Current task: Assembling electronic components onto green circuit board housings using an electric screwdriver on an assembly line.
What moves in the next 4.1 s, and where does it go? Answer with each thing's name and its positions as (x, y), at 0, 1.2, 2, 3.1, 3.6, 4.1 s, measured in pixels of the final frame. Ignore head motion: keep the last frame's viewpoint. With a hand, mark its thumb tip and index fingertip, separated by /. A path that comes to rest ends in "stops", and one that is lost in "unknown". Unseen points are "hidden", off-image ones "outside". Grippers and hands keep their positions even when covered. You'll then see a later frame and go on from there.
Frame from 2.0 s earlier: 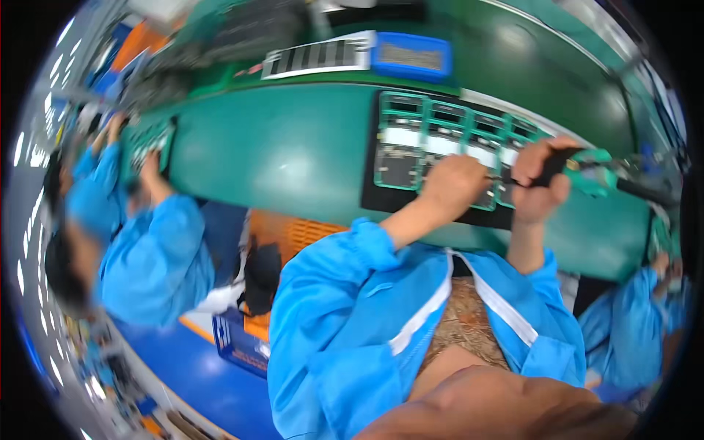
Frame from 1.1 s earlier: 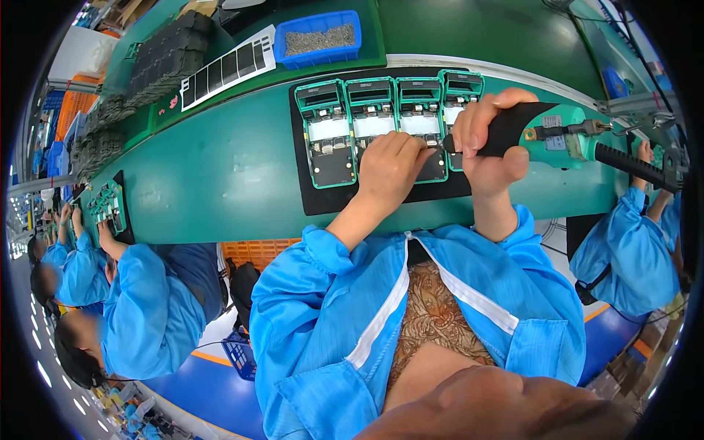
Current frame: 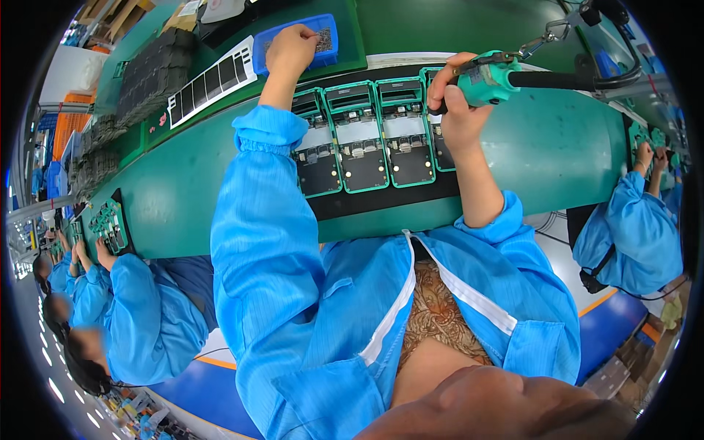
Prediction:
green and black electric screwdriver: (480, 82) (464, 104) (416, 75) (395, 79) (389, 116) (333, 112)
left hand: (318, 38)/(312, 38) (377, 138)/(368, 137) (306, 53)/(302, 47) (309, 90)/(306, 85) (340, 162)/(331, 163) (319, 157)/(302, 147)
right hand: (443, 85)/(450, 61) (436, 132)/(421, 71) (375, 93)/(378, 63) (358, 98)/(362, 73) (357, 154)/(342, 90) (289, 151)/(292, 93)

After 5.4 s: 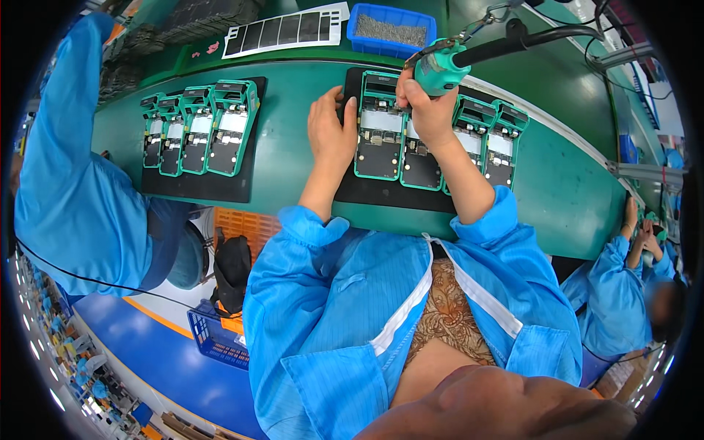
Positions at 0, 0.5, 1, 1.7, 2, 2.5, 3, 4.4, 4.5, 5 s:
green and black electric screwdriver: (438, 70) (551, 117) (430, 99) (306, 49) (273, 50) (247, 40) (266, 37) (420, 45) (425, 51) (402, 75)
black mat with four green housings: (431, 141) (439, 150) (506, 169) (466, 142) stops
black mat with four green housings: (202, 136) (202, 136) (202, 136) (202, 136) (142, 125) (162, 112) (175, 115) (284, 105) (290, 100) (301, 113)
left hand: (354, 103)/(341, 91) (362, 132)/(339, 108) (417, 129)/(423, 111) (248, 88)/(256, 81) (144, 94)/(136, 95) (143, 104)/(142, 107) (158, 102)/(156, 106) (241, 97)/(230, 97) (242, 96)/(232, 96) (250, 32)/(252, 27)
right hand: (401, 81)/(407, 66) (522, 117)/(521, 91) (385, 104)/(426, 61) (279, 48)/(305, 20) (253, 53)/(270, 32) (235, 52)/(242, 40) (250, 48)/(256, 35) (400, 54)/(409, 48) (402, 54)/(412, 47) (378, 70)/(396, 59)

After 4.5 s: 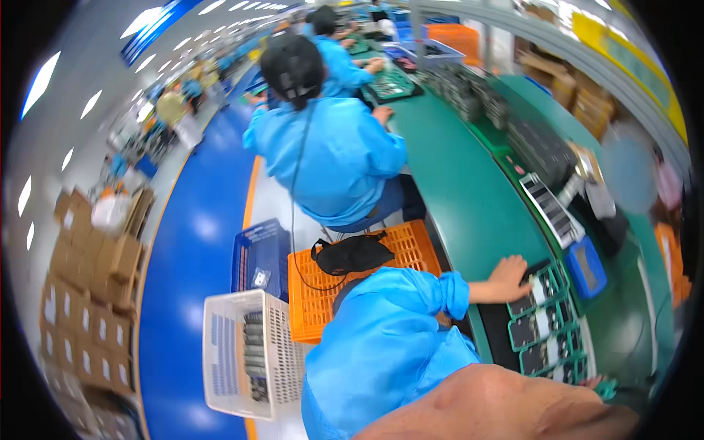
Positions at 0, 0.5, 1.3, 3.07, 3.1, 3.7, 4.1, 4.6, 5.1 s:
green and black electric screwdriver: (604, 388) (589, 396) (594, 392) (600, 393) (601, 398) (597, 403) (598, 400) (598, 394) (597, 402)
left hand: (529, 288)/(522, 275) (580, 266)/(583, 263) (591, 264)/(590, 263) (556, 341)/(563, 332) (561, 321)/(568, 313) (584, 272)/(582, 265) (592, 268)/(590, 263) (596, 263)/(596, 261) (563, 350)/(566, 348)
right hand: (599, 380)/(603, 377) (587, 382)/(596, 385) (591, 376)/(601, 376) (592, 400)/(603, 386) (595, 398)/(607, 384) (595, 387)/(605, 385) (595, 380)/(605, 384) (594, 378)/(600, 380) (594, 383)/(605, 380)

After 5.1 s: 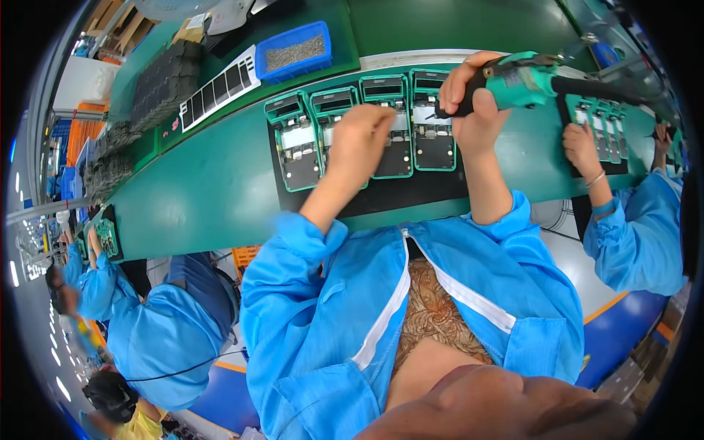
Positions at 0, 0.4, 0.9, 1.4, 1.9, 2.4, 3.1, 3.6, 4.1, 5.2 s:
green and black electric screwdriver: (506, 86) (478, 90) (456, 65) (448, 68) (448, 65) (453, 69) (400, 85) (402, 89) (387, 82) (423, 62)
left hand: (389, 117)/(388, 111) (402, 138)/(395, 136) (336, 60)/(330, 48) (307, 45)/(301, 47) (303, 34)/(301, 36) (375, 131)/(371, 129) (377, 140)/(364, 138) (376, 143)/(366, 140) (342, 146)/(324, 132) (327, 45)/(313, 46)
right hand: (464, 87)/(468, 61) (443, 112)/(433, 69) (420, 74)/(423, 53) (415, 77)/(416, 53) (413, 75)/(415, 55) (433, 76)/(411, 53) (377, 96)/(363, 68) (382, 103)/(368, 71) (355, 109)/(348, 72) (381, 77)/(374, 77)

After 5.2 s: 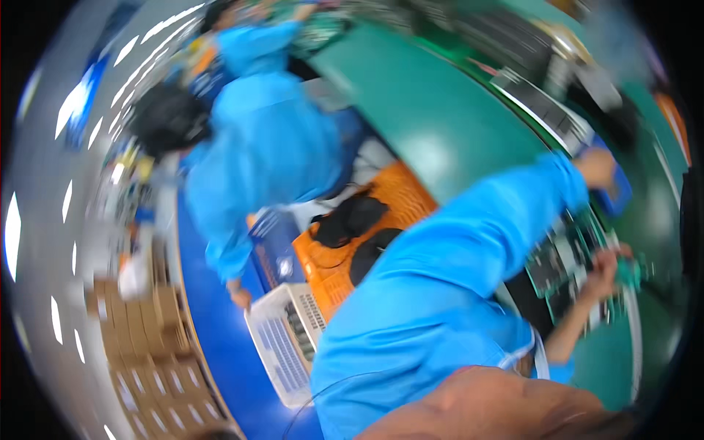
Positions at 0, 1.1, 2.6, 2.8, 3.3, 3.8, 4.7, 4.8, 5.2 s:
green and black electric screwdriver: (625, 272) (627, 233) (619, 301) (615, 299) (628, 268) (613, 212) (593, 195) (593, 194) (641, 229)
left hand: (599, 175)/(592, 162) (600, 160)/(599, 159) (561, 276)/(559, 268) (558, 275)/(555, 268) (535, 195)/(532, 184) (529, 189)/(528, 174) (524, 187)/(526, 175) (524, 185)/(525, 173) (524, 182)/(523, 168)
right hand: (604, 245)/(603, 240) (617, 221)/(614, 220) (608, 301)/(622, 268) (601, 297)/(615, 266) (607, 253)/(618, 235) (591, 198)/(603, 186) (570, 186)/(589, 173) (569, 185)/(591, 170) (618, 214)/(630, 203)

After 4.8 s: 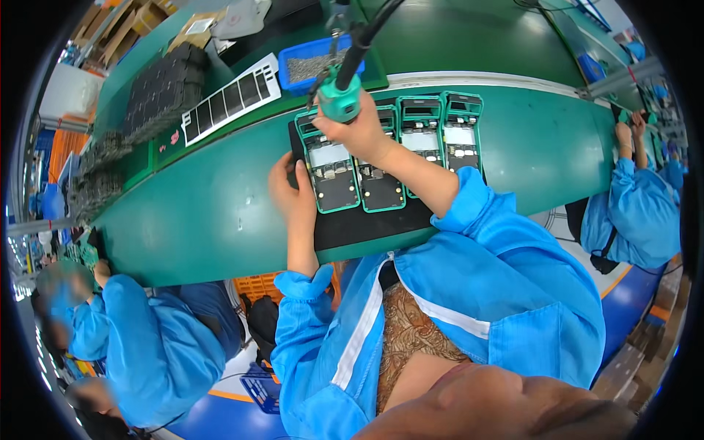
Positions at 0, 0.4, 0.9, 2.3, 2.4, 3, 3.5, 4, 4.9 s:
green and black electric screwdriver: (339, 97) (410, 54) (548, 107) (361, 92) (370, 89) (362, 85) (379, 88) (373, 96) (359, 97)
black mat with four green housings: (387, 165) (387, 165) (422, 163) (539, 135) stops
left hand: (299, 164)/(290, 154) (295, 163)/(284, 154) (337, 170)/(319, 156) (277, 77)/(278, 70) (283, 74)/(284, 69) (286, 61)/(278, 66) (345, 130)/(345, 125) (359, 143)/(356, 141) (357, 144)/(355, 142)
right hand: (311, 127)/(313, 85) (369, 85)/(369, 55) (532, 117)/(509, 85) (351, 108)/(364, 82) (356, 106)/(369, 82) (356, 103)/(372, 79) (361, 103)/(376, 80) (356, 113)/(366, 89) (345, 119)/(354, 94)

